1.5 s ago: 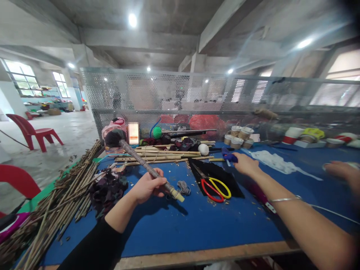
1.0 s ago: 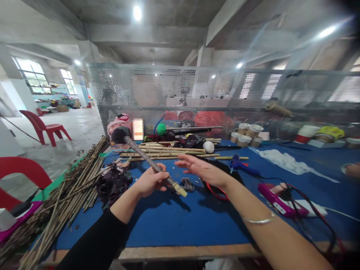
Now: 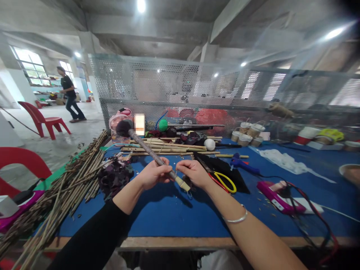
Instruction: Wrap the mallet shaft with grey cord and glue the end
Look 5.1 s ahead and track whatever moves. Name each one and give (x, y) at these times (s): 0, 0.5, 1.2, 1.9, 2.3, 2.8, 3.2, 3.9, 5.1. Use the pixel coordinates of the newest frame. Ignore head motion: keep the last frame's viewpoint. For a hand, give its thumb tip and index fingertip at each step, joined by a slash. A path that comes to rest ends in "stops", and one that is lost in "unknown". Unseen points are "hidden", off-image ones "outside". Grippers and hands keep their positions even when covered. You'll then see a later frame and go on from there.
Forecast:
black-headed bamboo mallet: (151, 154) (131, 150) (142, 151) (145, 150) (132, 151) (143, 152) (133, 152) (136, 154) (126, 149)
grey cord: (186, 188) (170, 175) (192, 185) (193, 187) (167, 171) (194, 187) (171, 170) (169, 170) (187, 186)
left hand: (174, 168)/(168, 165) (168, 157)/(160, 156) (172, 165)/(165, 162) (173, 166)/(165, 163) (166, 157)/(159, 156) (172, 166)/(165, 162) (167, 158)/(160, 157) (165, 158)/(159, 156) (165, 157)/(158, 154)
right hand: (176, 167)/(176, 171) (168, 178)/(166, 184) (177, 165)/(176, 168) (184, 161)/(179, 162) (168, 175)/(166, 180) (181, 164)/(178, 166) (170, 175)/(171, 181) (171, 174)/(168, 179) (181, 180)/(181, 183)

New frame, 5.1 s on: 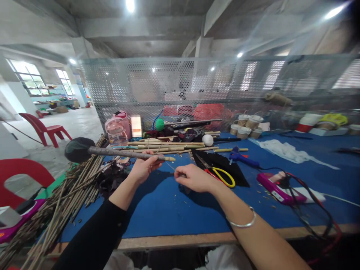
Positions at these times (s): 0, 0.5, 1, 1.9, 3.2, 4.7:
black-headed bamboo mallet: (121, 153) (99, 155) (102, 154) (124, 154) (131, 152) (131, 153)
grey cord: (183, 184) (238, 195) (238, 199) (240, 206) (242, 207) hidden
left hand: (160, 157)/(153, 155) (146, 150)/(139, 149) (148, 150)/(141, 149) (157, 158)/(152, 156) stops
right hand: (178, 179)/(178, 182) (233, 173)/(224, 173) unknown

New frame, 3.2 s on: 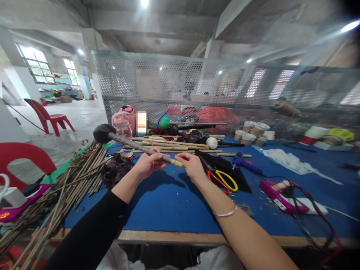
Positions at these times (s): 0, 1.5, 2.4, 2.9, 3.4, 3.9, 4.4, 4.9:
black-headed bamboo mallet: (138, 146) (138, 147) (122, 142) (128, 147) (137, 145) (128, 140) (126, 144) (131, 148)
grey cord: (246, 210) hidden hidden hidden (191, 185) (191, 186) (188, 188) (186, 191)
right hand: (175, 158)/(173, 159) (173, 161)/(171, 163) (172, 165)/(167, 165) (171, 164)/(169, 166) (176, 159)/(175, 161) (180, 157)/(176, 159) (170, 165)/(166, 168) (169, 167)/(166, 170)

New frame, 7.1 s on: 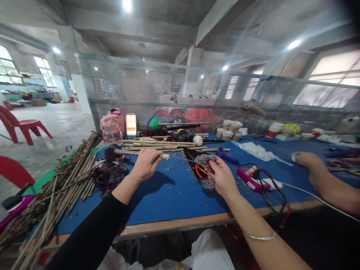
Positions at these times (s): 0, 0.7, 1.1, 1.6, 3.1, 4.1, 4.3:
black-headed bamboo mallet: (137, 153) (135, 154) (135, 153) (136, 156) (138, 155) (142, 158) (141, 158)
grey cord: (205, 170) (265, 211) (172, 173) (206, 203) (189, 205) (186, 205) (185, 207)
left hand: (162, 159)/(164, 156) (162, 160)/(159, 142) (160, 159)/(158, 141) (163, 161)/(162, 144) (162, 162)/(162, 161) (166, 166)/(165, 165) (166, 166)/(167, 163)
right hand: (208, 159)/(207, 160) (281, 211)/(282, 203) (188, 200)/(184, 175) (237, 231)/(222, 210) (163, 171)/(162, 176) (173, 155)/(170, 158) (167, 165)/(165, 168)

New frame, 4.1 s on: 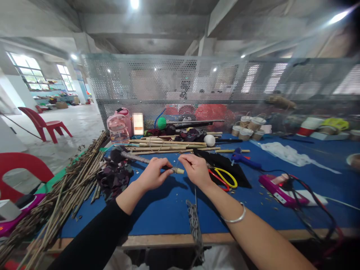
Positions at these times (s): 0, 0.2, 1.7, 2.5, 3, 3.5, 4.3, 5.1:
black-headed bamboo mallet: (146, 161) (145, 161) (149, 155) (141, 154) (137, 152) (128, 154) (138, 155) (137, 154)
grey cord: (194, 219) (194, 219) (204, 200) (197, 198) (196, 201) (187, 211) (186, 182) (176, 189)
left hand: (172, 170)/(171, 169) (172, 170)/(173, 167) (179, 167)/(184, 165) (174, 167)/(178, 165) (173, 167)/(176, 166) (168, 161)/(171, 159) (170, 162)/(171, 154) (166, 158)/(168, 147)
right hand: (180, 159)/(177, 161) (173, 169)/(172, 171) (186, 157)/(183, 158) (180, 160)/(178, 163) (179, 162)/(177, 165) (170, 172)/(170, 176) (189, 157)/(189, 157) (219, 136)/(211, 136)

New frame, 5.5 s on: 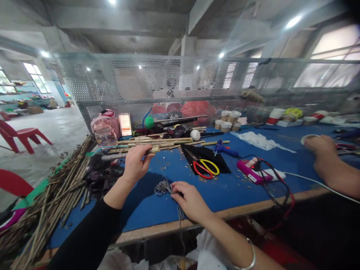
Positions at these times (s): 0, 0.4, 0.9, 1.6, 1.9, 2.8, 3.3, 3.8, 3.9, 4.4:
black-headed bamboo mallet: (123, 155) (116, 156) (118, 156) (130, 158) (130, 159) (132, 162) stops
blue hot glue gun: (223, 149) (223, 149) (223, 149) (223, 149) (223, 149) (222, 143) (199, 143) (184, 154) stops
grey cord: (167, 189) (176, 196) (188, 205) (195, 206) (191, 191) (176, 198) stops
left hand: (152, 154)/(152, 149) (148, 150)/(148, 144) (150, 153)/(150, 147) (159, 161)/(159, 155) (160, 163)/(161, 159) (162, 167)/(161, 148) stops

